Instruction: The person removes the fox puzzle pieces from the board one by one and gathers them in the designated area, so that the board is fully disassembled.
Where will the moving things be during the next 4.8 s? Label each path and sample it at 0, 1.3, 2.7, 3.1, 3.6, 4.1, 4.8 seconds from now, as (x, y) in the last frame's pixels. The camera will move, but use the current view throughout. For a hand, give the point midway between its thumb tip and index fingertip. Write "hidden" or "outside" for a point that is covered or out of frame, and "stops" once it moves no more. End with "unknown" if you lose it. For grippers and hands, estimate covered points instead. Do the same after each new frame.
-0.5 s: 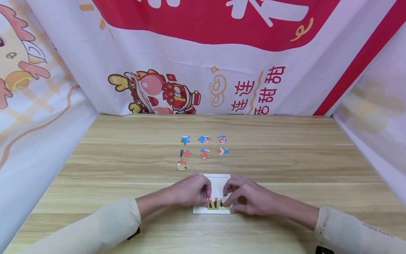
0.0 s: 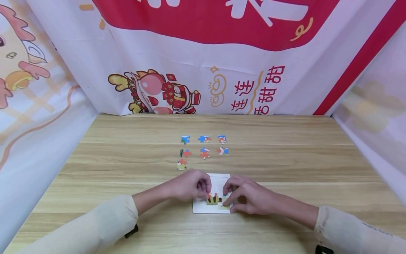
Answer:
yellow puzzle piece with dark fox legs: (214, 200) (206, 165) stops
left hand: (205, 195) (200, 162) (201, 191) stops

